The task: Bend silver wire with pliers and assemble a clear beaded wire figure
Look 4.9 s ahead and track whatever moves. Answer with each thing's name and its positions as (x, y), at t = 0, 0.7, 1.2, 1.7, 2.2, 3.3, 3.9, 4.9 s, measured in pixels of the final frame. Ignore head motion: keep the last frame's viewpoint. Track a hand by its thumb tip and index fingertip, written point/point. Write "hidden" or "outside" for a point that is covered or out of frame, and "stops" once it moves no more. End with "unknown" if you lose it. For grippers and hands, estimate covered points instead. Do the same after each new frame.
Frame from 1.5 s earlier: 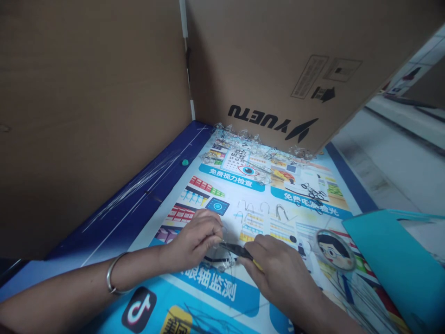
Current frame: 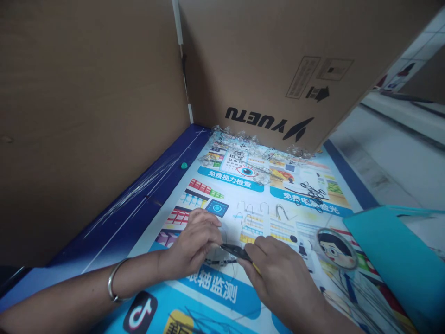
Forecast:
yellow-handled needle-nose pliers: (243, 254) (243, 252) (253, 250) (250, 246) (252, 251) (251, 251) (252, 250) (239, 254)
clear beaded silver wire figure: (218, 253) (217, 252) (214, 241) (216, 239) (219, 241) (216, 247) (217, 246) (210, 244)
left hand: (219, 245)/(221, 249) (216, 236)/(219, 242) (209, 220)/(211, 225) (210, 219)/(210, 226) (214, 229)/(217, 234) (217, 229)/(217, 238) (218, 230)/(219, 237) (214, 221)/(214, 230)
right hand: (245, 258)/(249, 261) (245, 255)/(248, 256) (254, 252)/(258, 252) (250, 250)/(254, 250) (253, 254)/(258, 255) (252, 254)/(257, 255) (253, 254)/(259, 255) (240, 259)/(246, 261)

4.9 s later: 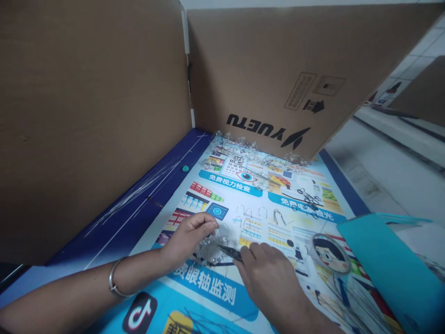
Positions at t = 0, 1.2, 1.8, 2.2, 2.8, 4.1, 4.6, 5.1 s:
yellow-handled needle-nose pliers: (238, 256) (243, 255) (237, 257) (230, 254) (230, 254) (227, 254) (228, 257) (225, 257)
left hand: (216, 223)/(215, 232) (214, 215)/(211, 228) (215, 217)/(212, 228) (217, 220)/(214, 231) (217, 222)/(215, 232) (209, 207)/(203, 220) (211, 211)/(206, 225) (209, 212)/(206, 222)
right hand: (239, 262)/(245, 263) (246, 259)/(247, 260) (238, 257)/(239, 253) (234, 255)/(238, 258) (233, 256)/(237, 257) (229, 261)/(229, 251) (225, 266)/(226, 254) (236, 255)/(232, 254)

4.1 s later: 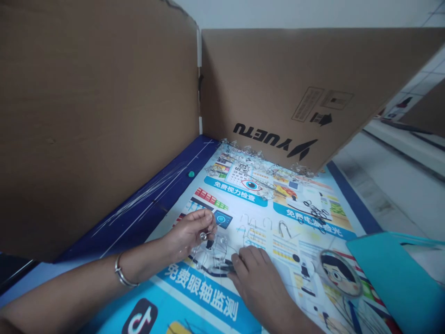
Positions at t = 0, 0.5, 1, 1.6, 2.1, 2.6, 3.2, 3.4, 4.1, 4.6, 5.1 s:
yellow-handled needle-nose pliers: (231, 264) (232, 268) (229, 268) (239, 257) stops
clear beaded silver wire figure: (211, 250) (212, 255) (213, 252) (215, 254) (218, 258) (221, 255) (221, 261) (220, 262) (220, 270) (223, 274) (224, 278)
left hand: (214, 215)/(208, 228) (217, 219)/(211, 233) (215, 219)/(211, 230) (218, 226)/(216, 236) (222, 232)/(219, 243) (222, 234)/(221, 242) (225, 239)/(224, 249) (224, 241)/(224, 249) (225, 245)/(224, 253) (229, 251)/(226, 258) (230, 256)/(225, 264)
right hand: (231, 272)/(232, 262) (228, 277)/(229, 264) (240, 266)/(235, 265) (216, 304)/(215, 276) (206, 313)/(211, 273) (219, 299)/(212, 281) (235, 309)/(218, 290) (235, 311)/(217, 291) (242, 301)/(225, 285) (242, 280)/(230, 278) (239, 277)/(234, 278)

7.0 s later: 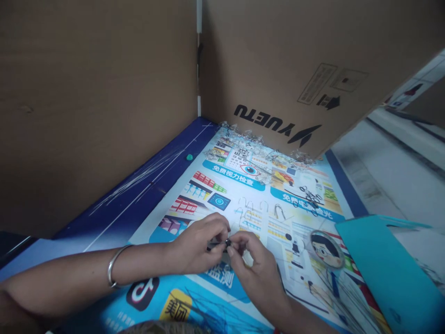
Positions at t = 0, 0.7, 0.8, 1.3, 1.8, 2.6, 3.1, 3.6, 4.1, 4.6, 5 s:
clear beaded silver wire figure: (227, 247) (224, 246) (225, 246) (224, 243) (222, 246) (226, 246) (225, 248) (228, 249) (228, 247) (217, 227) (213, 225)
left hand: (217, 245)/(224, 245) (217, 238)/(223, 241) (217, 235)/(225, 237) (224, 229)/(222, 230) (216, 235)/(225, 235) (213, 251)/(222, 239) (217, 262)/(222, 243) (227, 241)/(227, 241) (226, 234)/(224, 241) (217, 208)/(214, 215) (213, 202)/(212, 211)
right hand: (234, 247)/(230, 244) (231, 247)/(228, 238) (231, 247)/(228, 237) (231, 247)/(227, 238) (231, 244)/(230, 246) (236, 238)/(233, 238) (234, 241)/(231, 240) (234, 241)/(232, 241) (240, 237)/(237, 233) (244, 267)/(235, 237) (243, 257)/(234, 235)

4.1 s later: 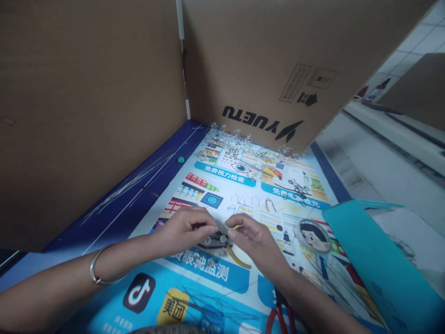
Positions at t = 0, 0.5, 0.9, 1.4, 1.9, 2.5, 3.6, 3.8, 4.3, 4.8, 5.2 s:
yellow-handled needle-nose pliers: (228, 242) (228, 236) (228, 234) (230, 233) (245, 224) (241, 227) (235, 232) stops
clear beaded silver wire figure: (219, 240) (208, 223) (204, 221) (204, 225) (205, 226) (208, 227) (213, 233) stops
left hand: (216, 228)/(215, 235) (207, 205)/(205, 212) (203, 200)/(203, 209) (203, 201)/(203, 210) (203, 201)/(202, 211) (205, 206)/(205, 213) (213, 221)/(218, 225) (211, 219)/(215, 226) (206, 221)/(211, 228) (216, 219)/(215, 225) (215, 217)/(213, 225)
right hand: (230, 230)/(227, 227) (238, 259)/(229, 233) (237, 250)/(228, 231) (240, 241)/(233, 233) (244, 231)/(244, 222) (241, 231)/(242, 228) (242, 235)/(241, 233) (241, 237)/(240, 235) stops

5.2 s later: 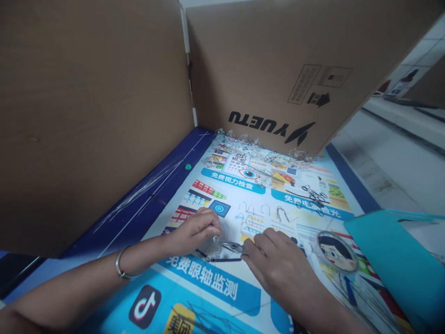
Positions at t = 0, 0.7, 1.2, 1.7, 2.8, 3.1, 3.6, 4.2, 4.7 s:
left hand: (220, 229)/(219, 237) (218, 241)/(220, 237) (210, 241)/(217, 241) (219, 240)/(216, 244) (215, 237)/(219, 242) (218, 238)/(220, 246) (216, 229)/(215, 234) (214, 224)/(213, 229) (219, 231)/(218, 236)

